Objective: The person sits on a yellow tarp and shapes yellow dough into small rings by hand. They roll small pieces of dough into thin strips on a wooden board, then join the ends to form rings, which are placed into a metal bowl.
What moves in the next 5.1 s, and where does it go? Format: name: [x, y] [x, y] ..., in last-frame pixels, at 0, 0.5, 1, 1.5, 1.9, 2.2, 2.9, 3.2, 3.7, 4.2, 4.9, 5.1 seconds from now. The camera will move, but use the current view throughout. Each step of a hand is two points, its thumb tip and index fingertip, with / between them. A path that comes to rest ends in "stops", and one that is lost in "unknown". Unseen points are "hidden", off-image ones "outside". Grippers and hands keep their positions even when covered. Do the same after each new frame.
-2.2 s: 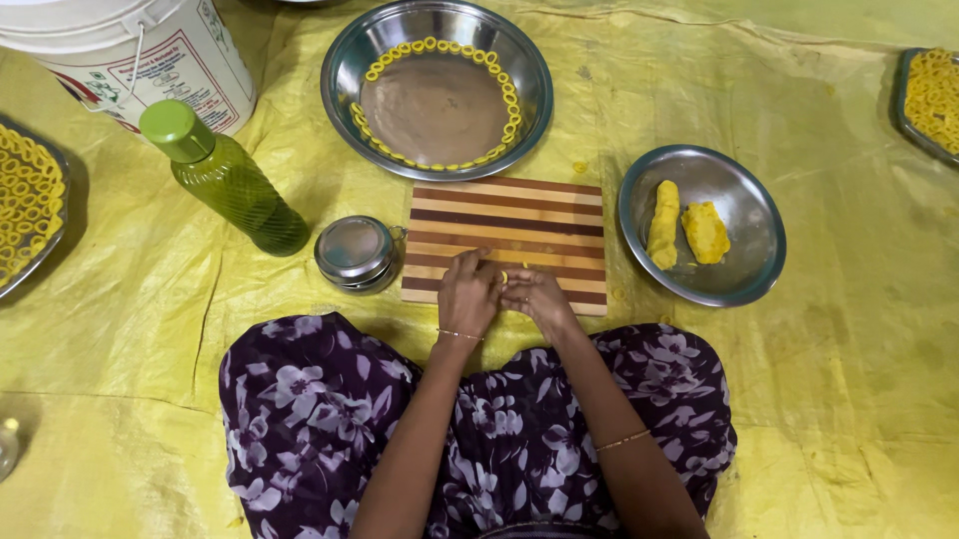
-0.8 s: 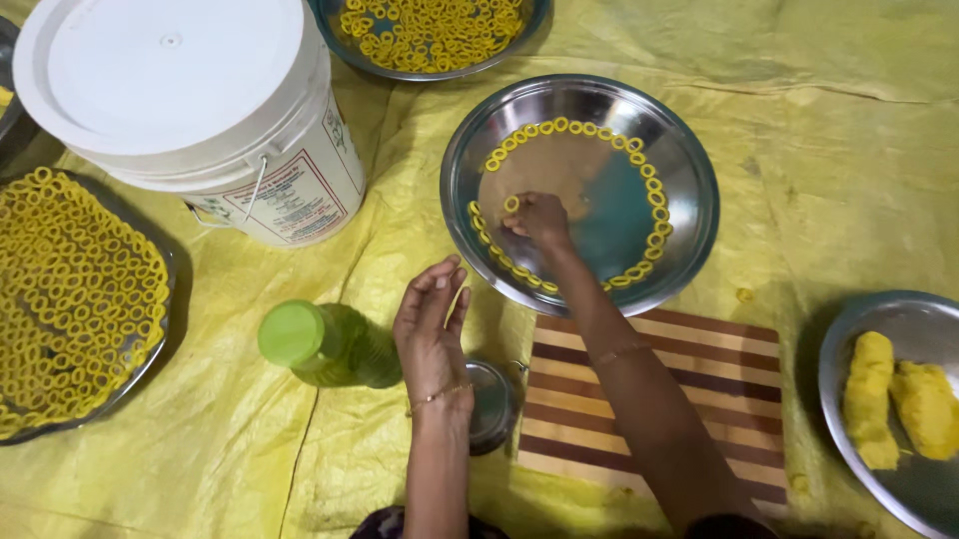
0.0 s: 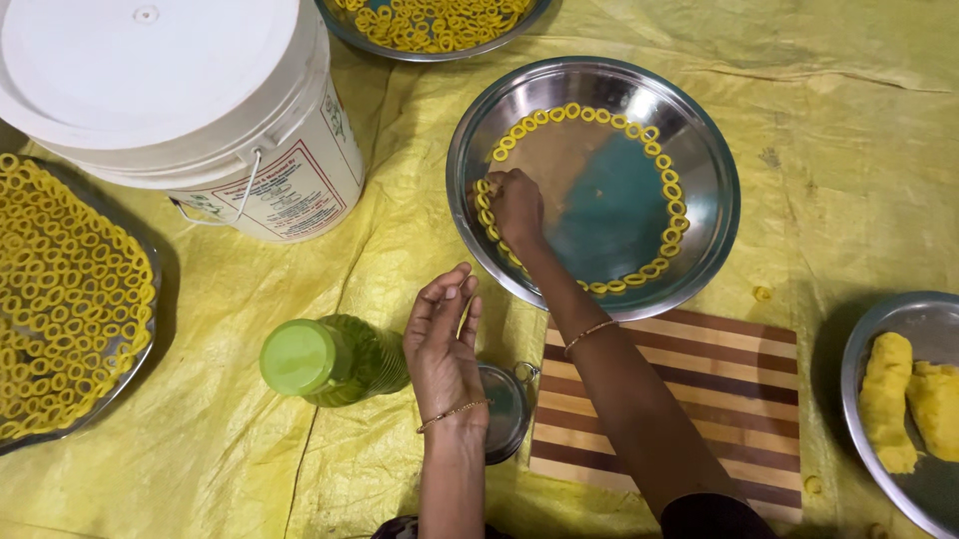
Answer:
thin short dough scrap: hidden hidden [684, 455] [684, 455] [684, 455] [684, 455] [684, 455] [684, 455] [684, 455] [684, 455] [694, 437] [712, 405]
left hand: [453, 288]/[454, 276] [464, 290]/[466, 276] [463, 290]/[461, 281] [472, 293]/[476, 284] [480, 295]/[483, 287] stops
right hand: [498, 194]/[488, 178] [501, 194]/[496, 174] [829, 336]/[824, 311] [894, 448]/[905, 462] [874, 453]/[901, 445] [883, 446]/[893, 439] [885, 446]/[899, 455] [903, 445]/[910, 442] [949, 431]/[947, 418] [703, 445]/[698, 441] [695, 430]/[704, 431] [726, 395]/[719, 389]

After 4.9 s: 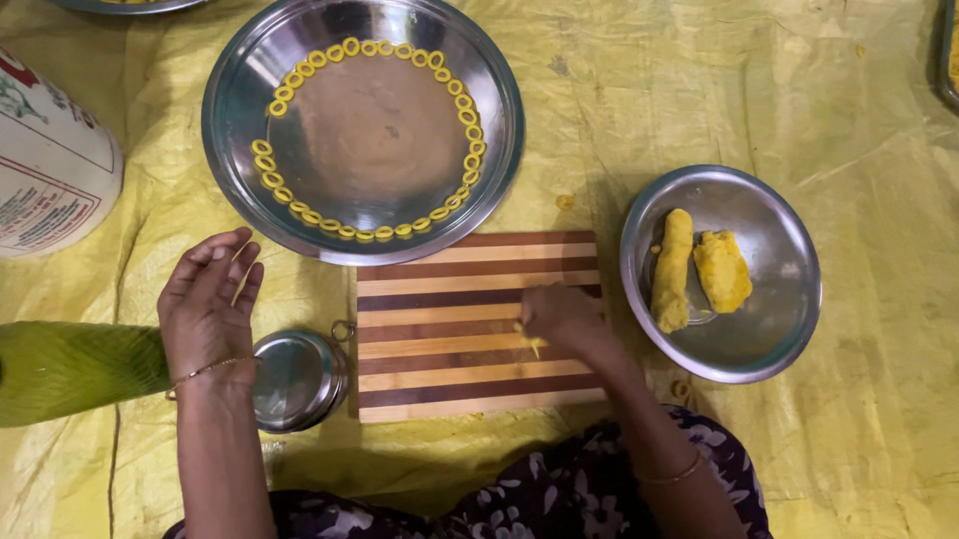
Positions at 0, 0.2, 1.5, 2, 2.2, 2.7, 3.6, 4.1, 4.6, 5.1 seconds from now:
thin short dough scrap: [530, 340] [535, 306] hidden hidden hidden hidden hidden hidden hidden hidden
small yellow dough piece: hidden hidden outside outside hidden hidden hidden hidden [508, 350] [503, 344]
left hand: [220, 249]/[226, 241] [223, 246]/[228, 238] outside/[555, 462] outside outside outside/[554, 526] [452, 302]/[488, 265] [450, 299]/[483, 264] [438, 293]/[488, 269] [455, 294]/[504, 263]
right hand: [528, 333]/[537, 333] [543, 294]/[538, 290] outside outside unknown

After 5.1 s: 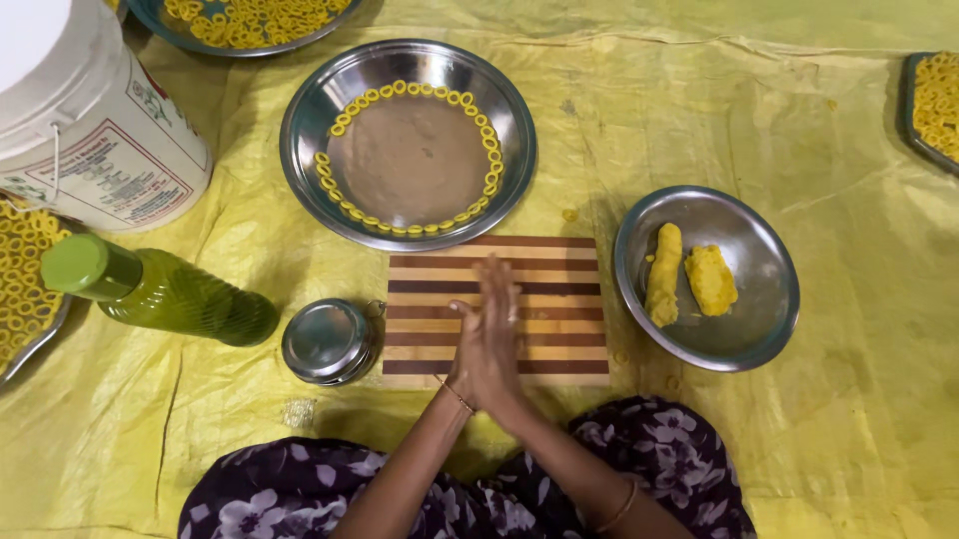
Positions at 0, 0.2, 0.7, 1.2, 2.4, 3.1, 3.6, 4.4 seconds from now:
small yellow dough piece: [501, 348] [500, 347] [506, 331] [486, 277] [818, 475] hidden hidden [534, 310]
left hand: [464, 303]/[509, 286] [447, 301]/[499, 296] [437, 292]/[517, 279] [405, 287]/[471, 263] outside/[2, 469] [135, 496]/[229, 382] [483, 269]/[472, 263] [401, 180]/[405, 172]
right hand: [475, 296]/[493, 250] [503, 271]/[522, 231] [526, 259]/[538, 234] [492, 299]/[492, 271] [815, 467]/[800, 467] [892, 388]/[906, 360] [701, 346]/[704, 319] [556, 265]/[565, 250]

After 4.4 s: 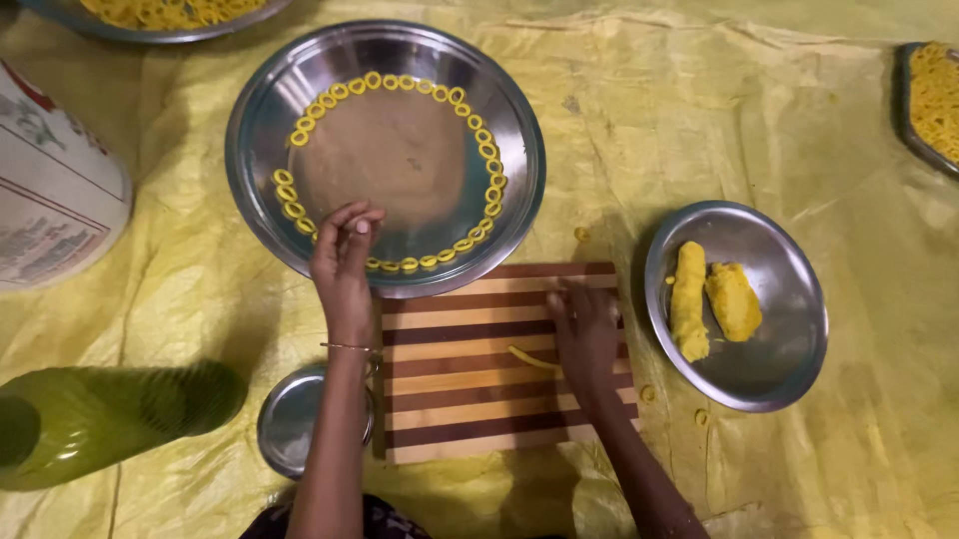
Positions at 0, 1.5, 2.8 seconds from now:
left hand: [361, 221]/[363, 206] [344, 450]/[294, 370] [393, 417]/[320, 354]
right hand: [549, 302]/[557, 282] [369, 448]/[394, 383] [479, 420]/[448, 401]

